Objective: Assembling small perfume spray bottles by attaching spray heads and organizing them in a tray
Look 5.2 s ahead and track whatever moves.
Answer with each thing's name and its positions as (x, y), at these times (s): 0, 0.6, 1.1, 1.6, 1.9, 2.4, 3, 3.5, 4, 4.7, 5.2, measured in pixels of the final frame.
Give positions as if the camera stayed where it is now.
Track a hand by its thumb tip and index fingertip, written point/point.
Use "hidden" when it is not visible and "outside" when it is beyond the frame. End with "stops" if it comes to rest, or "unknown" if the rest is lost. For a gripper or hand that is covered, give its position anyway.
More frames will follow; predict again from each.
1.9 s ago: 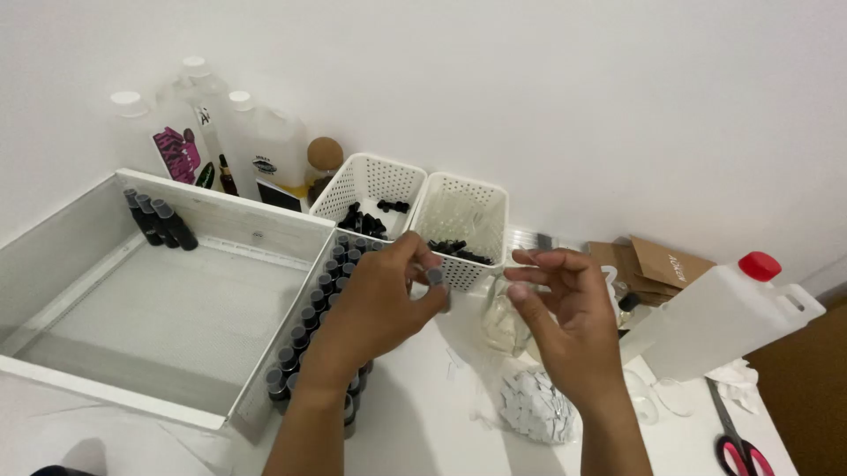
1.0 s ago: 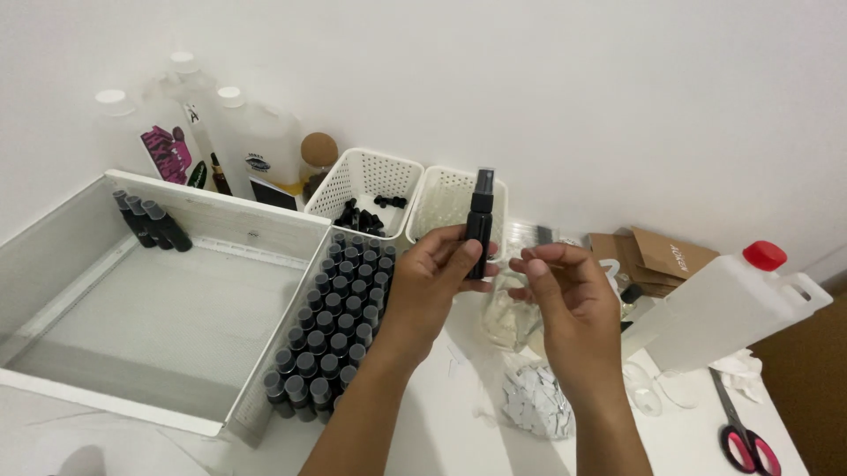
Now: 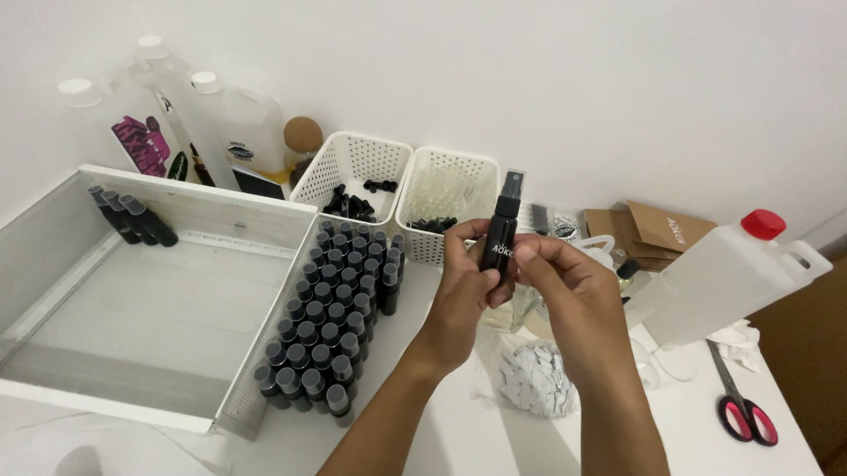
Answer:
clear sticker with white lettering: (503, 251) (506, 259) (507, 258) (505, 258) (504, 256) (494, 250) hidden hidden (510, 268) stops
left hand: (493, 276)/(490, 234) (504, 273)/(500, 238) (504, 272)/(502, 239) (505, 269)/(501, 238) (503, 265)/(501, 235) (493, 259)/(491, 229) (476, 248)/(501, 235) (502, 253)/(506, 237) (496, 250)/(518, 238) (484, 240)/(510, 244) (492, 250)/(504, 254)
right hand: (513, 251)/(504, 256) (525, 258)/(514, 259) (521, 257)/(510, 260) (519, 256)/(510, 259) (520, 256)/(512, 260) (542, 247)/(530, 242) (504, 255)/(510, 246) (517, 258)/(531, 265) (533, 258)/(542, 265) (523, 255)/(531, 255) (532, 253)/(537, 255)

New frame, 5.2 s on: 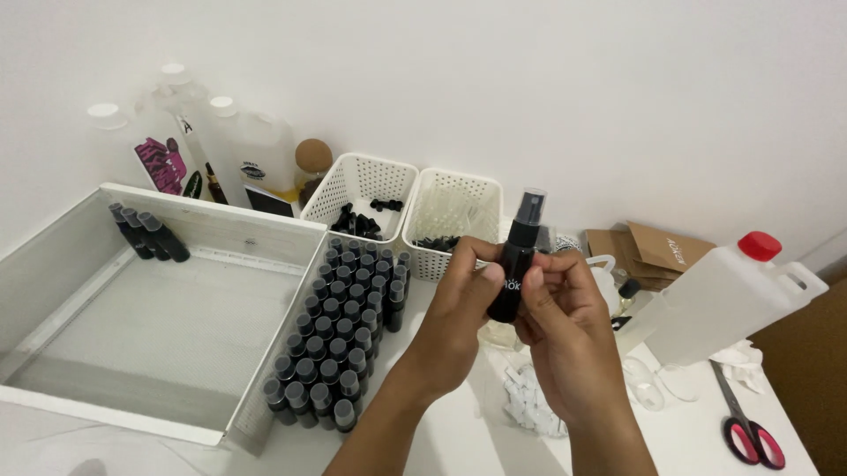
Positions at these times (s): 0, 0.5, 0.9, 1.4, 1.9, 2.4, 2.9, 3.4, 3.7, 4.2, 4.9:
black spray bottle with clear cap: (516, 258) (519, 253) (508, 245) (505, 252) (497, 241) (334, 276) (190, 248) (183, 244) stops
clear sticker with white lettering: (512, 284) (508, 277) (505, 271) (504, 272) (502, 264) hidden hidden hidden hidden hidden hidden
left hand: (495, 270)/(507, 273) (509, 277)/(517, 267) (492, 259)/(519, 263) (493, 272)/(503, 263) (488, 266)/(508, 234) (336, 278)/(330, 265) (170, 248)/(186, 237) (157, 233)/(172, 222) (161, 228)/(174, 212) (464, 429)/(467, 409) (495, 398)/(499, 391)
right hand: (534, 273)/(539, 275) (537, 272)/(535, 271) (524, 278)/(520, 260) (522, 269)/(525, 268) (493, 290)/(497, 238) (504, 330)/(491, 262) (533, 337)/(518, 269) (538, 331)/(526, 264) (543, 330)/(528, 265) (556, 330)/(544, 266) (552, 361)/(545, 364)

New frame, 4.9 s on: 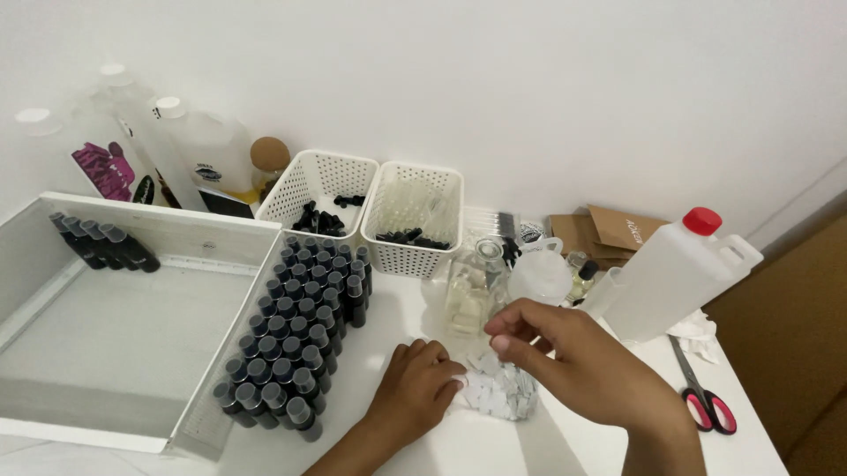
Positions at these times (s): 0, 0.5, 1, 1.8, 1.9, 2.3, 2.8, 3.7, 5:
clear sticker with white lettering: hidden hidden hidden hidden hidden hidden hidden (504, 373) (443, 261)
plastic bag of small white labels: (499, 385) (466, 380) (452, 380) (451, 414) (455, 409) (455, 380) (463, 379) (453, 376) (453, 376)
left hand: (458, 383)/(463, 375) (440, 386)/(445, 383) (423, 372)/(441, 364) (416, 362)/(436, 356) (427, 376)/(449, 359) (460, 393)/(448, 370) (464, 403)/(463, 361) (404, 346)/(406, 331) (434, 268)/(430, 248)
right hand: (497, 341)/(493, 344) (473, 383)/(476, 361) (475, 380)/(471, 370) (499, 422)/(470, 420) (516, 392)/(492, 397) (500, 357)/(497, 350) (498, 391)/(494, 372) (503, 375)/(509, 362) (462, 261)/(460, 254)

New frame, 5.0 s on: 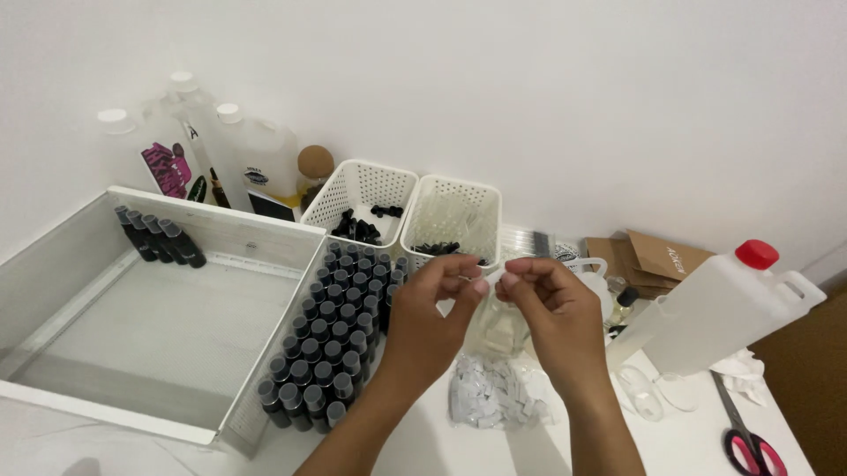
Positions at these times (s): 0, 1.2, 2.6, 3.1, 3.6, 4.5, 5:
left hand: (482, 284)/(478, 263) (491, 284)/(503, 267) (468, 303)/(496, 284) (467, 292)/(493, 284) (471, 296)/(499, 282) (482, 286)/(491, 283) (480, 282)/(487, 282)
right hand: (509, 278)/(507, 270) (513, 279)/(510, 270) (496, 286)/(495, 284) (497, 285)/(494, 280) (502, 288)/(499, 282) (498, 287)/(491, 282) (496, 287)/(488, 281)

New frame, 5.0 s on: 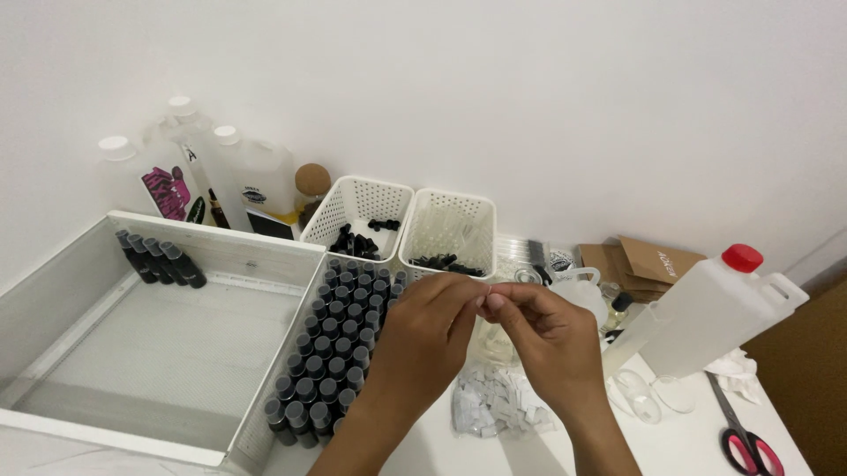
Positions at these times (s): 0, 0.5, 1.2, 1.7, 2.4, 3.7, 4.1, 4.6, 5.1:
clear sticker with white lettering: (486, 296) (496, 290) (487, 294) (491, 295) (497, 295) (496, 293) (488, 293) (489, 295) (457, 293)
left hand: (477, 296)/(484, 296) (476, 307)/(494, 288) (469, 302)/(485, 297) (474, 304)/(488, 302) (481, 309)/(493, 304) (482, 304)/(493, 307) (477, 298)/(488, 292) (483, 300)/(488, 296) (445, 287)/(451, 293)
right hand: (493, 300)/(486, 294) (497, 298)/(493, 295) (493, 301)/(488, 293) (498, 301)/(492, 292) (503, 300)/(498, 295) (499, 299)/(496, 289) (497, 298)/(487, 289) (494, 300)/(492, 294) (488, 314)/(485, 315)

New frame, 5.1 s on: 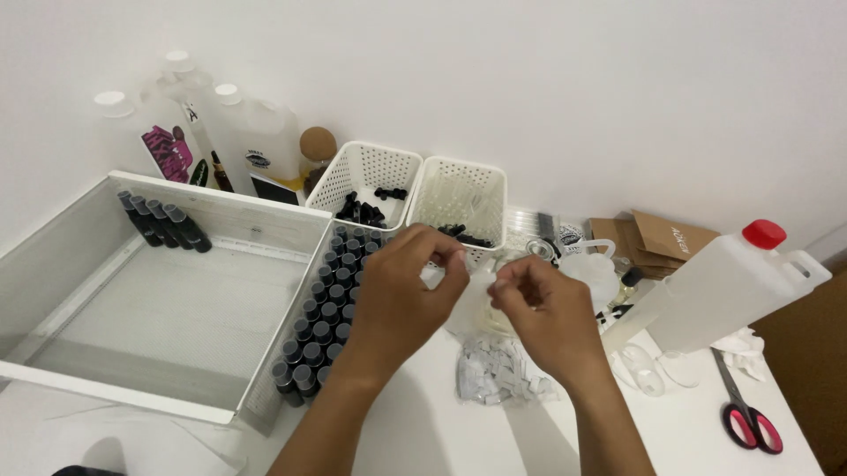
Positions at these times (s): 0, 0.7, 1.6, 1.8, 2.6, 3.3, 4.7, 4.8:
black spray bottle with clear cap: hidden hidden hidden hidden (402, 284) (430, 290) (492, 224) (500, 228)
clear sticker with white lettering: (470, 260) (469, 254) (507, 279) (505, 279) (528, 260) (507, 266) (545, 250) (543, 252)
left hand: (458, 254)/(463, 260) (458, 249)/(468, 252) (463, 270)/(497, 282) (461, 273)/(509, 279) (406, 281)/(406, 261) (428, 283)/(425, 279) (497, 255)/(486, 220) (499, 256)/(494, 223)
right hand: (498, 284)/(496, 285) (472, 324)/(465, 318) (521, 283)/(506, 292) (510, 284)/(497, 300) (542, 263)/(538, 252) (524, 279)/(536, 234) (566, 252)/(549, 250) (564, 254)/(548, 253)

